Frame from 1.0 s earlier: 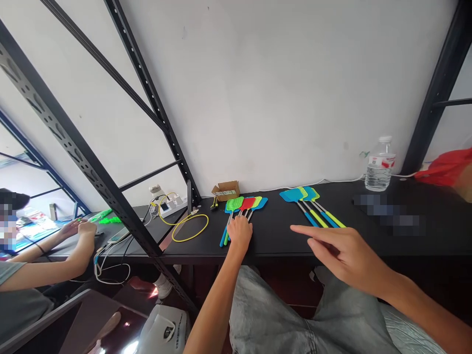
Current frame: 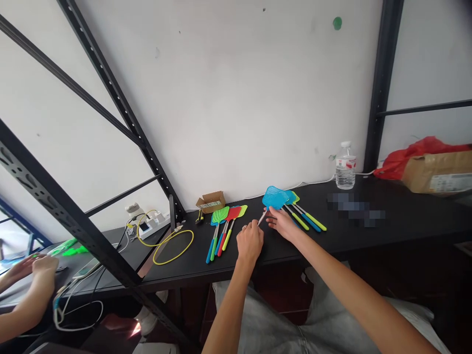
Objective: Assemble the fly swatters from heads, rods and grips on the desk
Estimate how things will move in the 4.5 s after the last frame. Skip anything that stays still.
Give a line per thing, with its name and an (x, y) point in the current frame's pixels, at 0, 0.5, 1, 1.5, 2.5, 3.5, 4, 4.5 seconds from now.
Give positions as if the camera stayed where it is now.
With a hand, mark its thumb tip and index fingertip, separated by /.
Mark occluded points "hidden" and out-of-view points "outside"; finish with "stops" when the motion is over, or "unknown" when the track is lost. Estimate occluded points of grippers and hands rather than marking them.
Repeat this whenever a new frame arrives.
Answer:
blue telescopic fly swatter: (264, 212) (264, 217) (263, 217) (256, 217) (263, 215) (259, 214) stops
left hand: (258, 228)/(258, 226) (260, 224)/(259, 223) (259, 224)/(259, 227) (249, 225)/(250, 229) (257, 224)/(257, 225) stops
right hand: (269, 207)/(265, 209) (266, 210)/(265, 212) (265, 210)/(265, 213) (278, 202)/(277, 206) (269, 208)/(264, 208) unknown

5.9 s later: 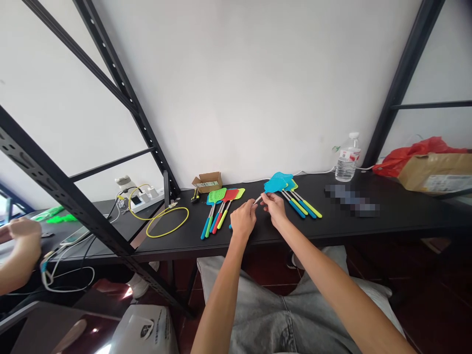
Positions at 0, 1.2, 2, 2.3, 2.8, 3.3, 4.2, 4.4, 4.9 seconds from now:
blue telescopic fly swatter: (260, 198) (265, 197) (267, 194) (264, 194) (268, 194) (269, 193) (271, 192) (270, 194) (271, 196)
left hand: (255, 205)/(254, 202) (261, 205)/(262, 204) (263, 199)/(268, 205) (260, 198)/(266, 206) (258, 210)/(255, 215) (254, 211)/(253, 214) (262, 207)/(261, 210) (261, 208)/(261, 212) (261, 212)/(264, 222)
right hand: (261, 193)/(262, 196) (269, 187)/(266, 189) (265, 183)/(267, 186) (263, 182)/(265, 184) (283, 175)/(285, 175) (285, 178)/(282, 179) (284, 176)/(282, 175) (279, 178)/(278, 180) (282, 174)/(282, 176)

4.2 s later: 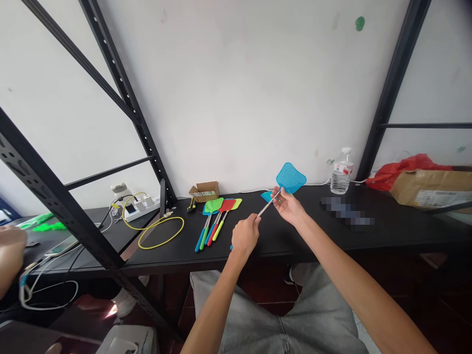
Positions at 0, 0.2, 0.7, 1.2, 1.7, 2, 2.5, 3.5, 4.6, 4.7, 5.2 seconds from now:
blue telescopic fly swatter: (268, 204) (267, 206) (268, 208) (268, 212) (268, 209) (263, 210) (256, 213) (272, 211) (224, 226) (230, 223) (244, 221)
left hand: (259, 219)/(258, 222) (258, 221)/(258, 224) (257, 224)/(260, 234) (248, 234)/(248, 245) (238, 239)/(238, 246) (237, 237)/(238, 244) (218, 241)/(219, 239) (232, 238)/(230, 238) (140, 279)/(140, 271) (152, 270)/(151, 263) (200, 252)/(202, 245)
right hand: (281, 188)/(279, 188) (276, 190)/(275, 192) (279, 186)/(279, 188) (292, 184)/(292, 185) (293, 181)/(289, 182) (277, 190)/(275, 192) (282, 191)/(281, 194) (316, 182)/(312, 185) (260, 201)/(254, 203) (266, 200)/(260, 202) (272, 197)/(267, 203)

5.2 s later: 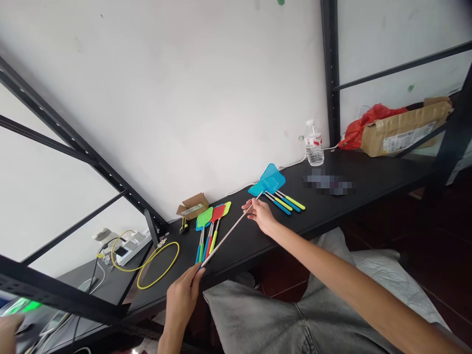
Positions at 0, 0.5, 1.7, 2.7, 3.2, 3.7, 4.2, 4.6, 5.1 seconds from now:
blue telescopic fly swatter: (234, 227) (243, 218) (240, 213) (234, 223) (237, 224) (239, 226) (236, 218) (240, 211) (226, 212)
left hand: (198, 275)/(200, 267) (221, 246)/(221, 242) (235, 234)/(242, 235) (235, 233)/(242, 235) (237, 234)/(244, 237) (240, 236)/(241, 231) (242, 224)/(247, 227) (246, 218)/(248, 215) (237, 213)/(245, 210)
right hand: (253, 195)/(251, 202) (259, 192)/(256, 200) (259, 173)/(261, 173) (249, 193)/(253, 193) (251, 202)/(252, 202) (250, 207)/(253, 206) (246, 202)/(249, 199) (247, 192)/(251, 193) (244, 226)/(242, 223)

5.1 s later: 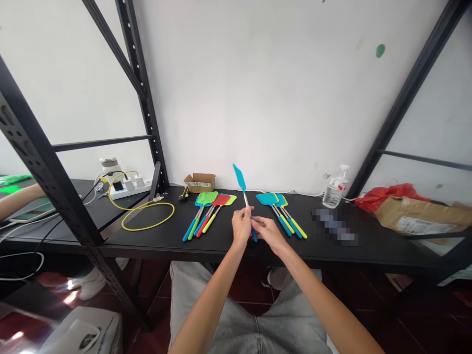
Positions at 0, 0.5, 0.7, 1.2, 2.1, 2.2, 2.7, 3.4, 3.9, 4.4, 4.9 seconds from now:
blue telescopic fly swatter: (246, 200) (269, 205) (274, 209) stops
yellow-green telescopic fly swatter: (219, 209) (219, 209) (219, 209) (219, 209) (222, 210) (226, 211) (255, 213) (251, 218) (251, 219) (251, 216) (260, 212)
left hand: (248, 207)/(253, 208) (244, 221)/(249, 220) (245, 221)/(251, 222) (245, 222)/(251, 223) (217, 219)/(213, 222) (221, 220)/(217, 224) (249, 226)/(250, 236) (256, 223)/(252, 236) (251, 222)/(248, 237) (252, 222)/(249, 237) (255, 226)/(251, 242)
right hand: (251, 221)/(247, 218) (277, 210)/(278, 209) (279, 215)/(281, 211) (278, 220)/(277, 218) (262, 226)/(260, 229) (262, 226)/(259, 229) (263, 206)/(255, 209) (250, 206)/(248, 210) (250, 203)/(248, 207) (252, 196)/(251, 199) (268, 182)/(268, 184)

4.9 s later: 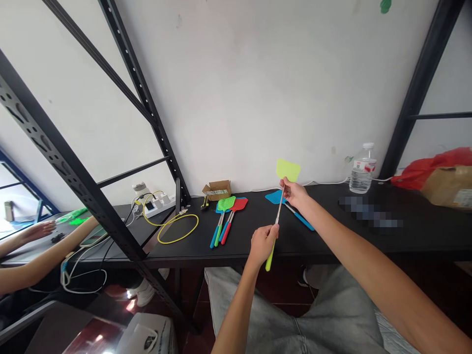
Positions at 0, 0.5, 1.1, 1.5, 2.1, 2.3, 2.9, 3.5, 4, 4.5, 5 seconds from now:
yellow-green telescopic fly swatter: (280, 210) (281, 206) (276, 206) (266, 212) (270, 210) (274, 209) (287, 201) (287, 195) (283, 197) (291, 197) (276, 201)
left hand: (277, 225)/(276, 242) (277, 226)/(275, 242) (274, 225)/(273, 239) (268, 221)/(270, 233) (271, 220)/(272, 232) (273, 222)/(275, 234) (278, 226)/(279, 239) (253, 231)/(249, 245) (239, 233)/(236, 242) (233, 241)/(228, 249) (211, 251)/(201, 261)
right hand: (282, 178)/(282, 181) (287, 171)/(288, 173) (278, 180)/(272, 184) (264, 205)/(260, 213) (268, 197)/(268, 206) (274, 190)/(274, 197) (299, 167)/(297, 171) (321, 158)/(319, 161) (320, 163)/(318, 166) (342, 163)/(340, 163) (333, 165)/(328, 164)

